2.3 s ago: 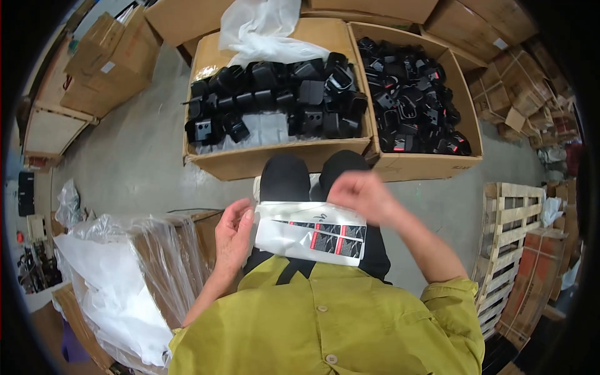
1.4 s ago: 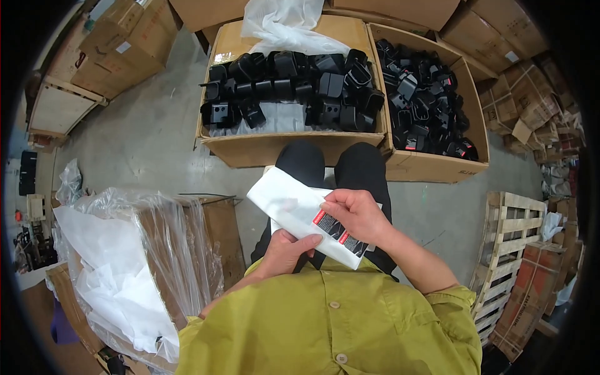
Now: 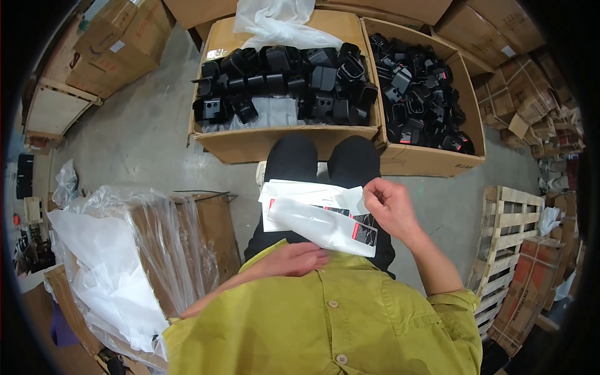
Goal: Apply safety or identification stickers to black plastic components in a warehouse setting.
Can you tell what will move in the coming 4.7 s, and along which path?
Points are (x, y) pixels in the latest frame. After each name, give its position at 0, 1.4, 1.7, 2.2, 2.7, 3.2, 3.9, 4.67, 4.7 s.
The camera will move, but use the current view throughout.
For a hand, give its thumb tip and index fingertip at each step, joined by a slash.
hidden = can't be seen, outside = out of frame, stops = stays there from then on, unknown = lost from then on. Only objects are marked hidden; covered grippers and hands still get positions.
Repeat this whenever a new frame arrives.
black plastic cap: (244, 109) (244, 109) (242, 106) (296, 136) (294, 153) (302, 168) (302, 171) (308, 175) (307, 176)
red-and-black sticker: (354, 201) (354, 154) (368, 137) (329, 85) (353, 96) (308, 175) (314, 167) stops
left hand: (313, 258)/(321, 249) (242, 112)/(233, 119) (231, 111)/(230, 111) (262, 148)/(269, 133) (285, 161)/(294, 140) (294, 172)/(297, 154) (295, 176)/(295, 156) (303, 185)/(299, 165) (302, 186)/(298, 166)
right hand: (368, 197)/(367, 198) (362, 167)/(364, 165) (369, 160)/(374, 146) (305, 161)/(327, 102) (340, 142)/(347, 115) (323, 182)/(325, 180) (327, 173)/(329, 174) (325, 172)/(334, 170) (324, 173)/(336, 168)

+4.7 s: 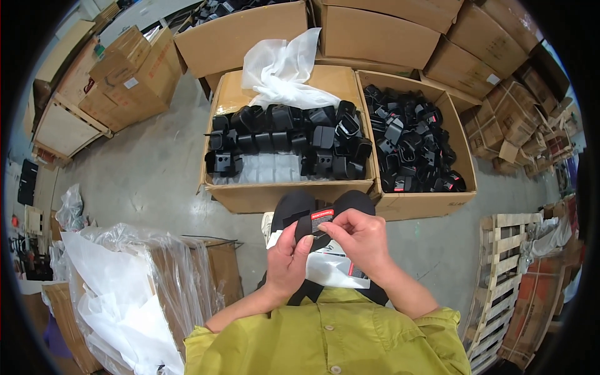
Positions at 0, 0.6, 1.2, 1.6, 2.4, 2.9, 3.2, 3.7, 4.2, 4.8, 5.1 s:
white sticker backing strip: (327, 270) (327, 270) (327, 270) (319, 267) (311, 253) (282, 252) (285, 253) (314, 261) (342, 262) stops
red-and-black sticker: hidden hidden hidden hidden (352, 280) (341, 268) (333, 262) (374, 228) (323, 229) (317, 224) (352, 203)
left hand: (309, 238)/(305, 221) (310, 228)/(312, 211) (272, 240)/(268, 226) (267, 250)/(265, 238) (334, 285)/(333, 267) (322, 267)/(318, 255) (327, 272)/(324, 257) (331, 276)/(337, 276) (333, 261)/(336, 247) (314, 238)/(311, 221) (242, 178)/(229, 168)
right hand: (327, 227)/(337, 222) (327, 226)/(329, 203) (368, 211)/(367, 205) (336, 274)/(332, 259) (321, 258)/(316, 251) (332, 269)/(335, 263) (338, 267)/(337, 264) (380, 223)/(379, 228) (341, 244)/(341, 237) (330, 229)/(333, 229) (359, 211)/(361, 212)

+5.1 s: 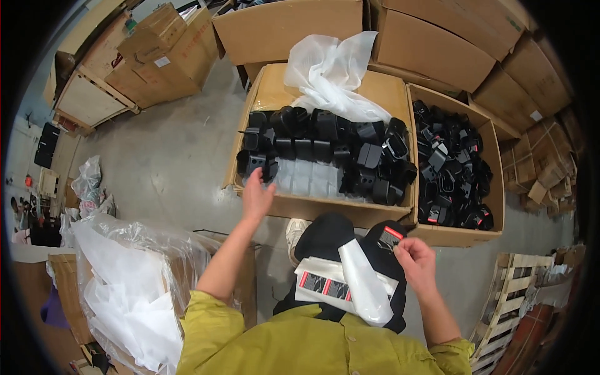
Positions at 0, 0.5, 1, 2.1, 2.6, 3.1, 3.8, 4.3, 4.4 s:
black plastic cap: (254, 165) (257, 162) (309, 174) (370, 256) (364, 260) (363, 263) (364, 263) (356, 268) (359, 267)
red-and-black sticker: (391, 239) (395, 245) (418, 192) (364, 272) (370, 255) (368, 256) (371, 253) (359, 258) (359, 258)
left hand: (276, 186)/(262, 172) (265, 177)/(265, 176) (296, 159)/(296, 164) (356, 252)/(365, 241) (349, 248)/(359, 243) (348, 252)/(359, 245) (354, 259)/(360, 248) (345, 253)/(353, 246) (343, 250)/(349, 243)
right hand: (396, 249)/(398, 250) (403, 256)/(403, 256) (385, 246)/(416, 207) (376, 279)/(376, 278) (380, 259)/(381, 261) (380, 260)/(379, 263) (376, 258)/(379, 261) (357, 263)/(363, 238) (361, 255)/(363, 235)

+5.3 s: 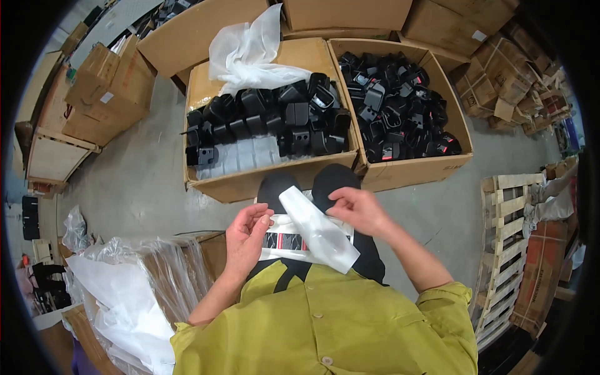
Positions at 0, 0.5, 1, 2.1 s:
white sticker backing strip: (319, 230) (302, 242) (311, 241) (152, 260)
strip of red-and-black stickers: (292, 244) (292, 244) (292, 244) (300, 233)
left hand: (267, 218)/(266, 207) (266, 224)/(267, 216) (266, 227)/(261, 215) (135, 254)/(135, 243)
right hand: (334, 206)/(334, 193) (306, 231)/(304, 203) (316, 221)/(317, 212) (335, 245)/(337, 247)

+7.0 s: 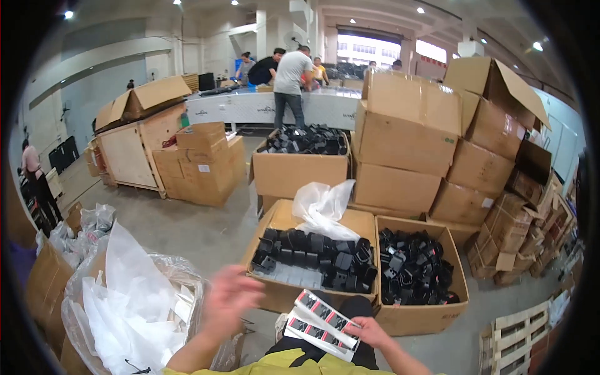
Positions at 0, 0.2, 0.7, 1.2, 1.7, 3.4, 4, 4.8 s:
strip of red-and-black stickers: (328, 315) (333, 300) (335, 332) (335, 347) (322, 351) (325, 341) stops
black plastic cap: (266, 264) (266, 264) (266, 264) (266, 264) (266, 264) (273, 269) (337, 277) (330, 297)
red-and-black sticker: hidden hidden (317, 307) (324, 320) (335, 316) (346, 296) (363, 248) (332, 299)
left hand: (238, 306)/(235, 280) (299, 325)/(303, 293) (312, 316)/(313, 316) (328, 331)/(331, 330) (299, 330)/(297, 322) (269, 263)/(266, 262) (333, 257)/(332, 250) (328, 293)/(332, 290)
right hand: (347, 328)/(344, 330) (357, 319)/(353, 320) (361, 333)/(360, 332) (329, 322)/(332, 319) (342, 311)/(343, 314) (351, 303)/(352, 302) (340, 281)/(360, 258) (340, 304)/(341, 305)

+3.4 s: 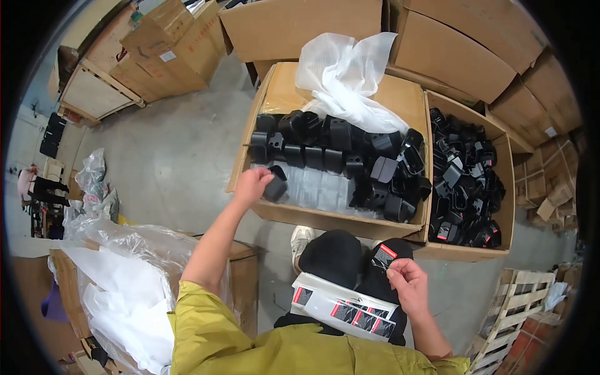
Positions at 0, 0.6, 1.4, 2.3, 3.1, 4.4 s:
black plastic cap: (275, 185) (378, 261) (361, 298) (353, 306) (354, 307) (485, 209)
red-and-black sticker: (384, 257) (432, 206) (362, 322) (363, 306) (364, 304) hidden
left hand: (267, 177)/(263, 176) (375, 238)/(371, 209) (356, 303)/(365, 287) (348, 309)/(356, 296) (351, 314)/(356, 297) (322, 280)/(324, 267)
right hand: (390, 271)/(393, 269) (382, 279)/(422, 218) (373, 330)/(375, 329) (372, 313)/(375, 313) (373, 311)/(375, 312) (493, 222)/(479, 223)

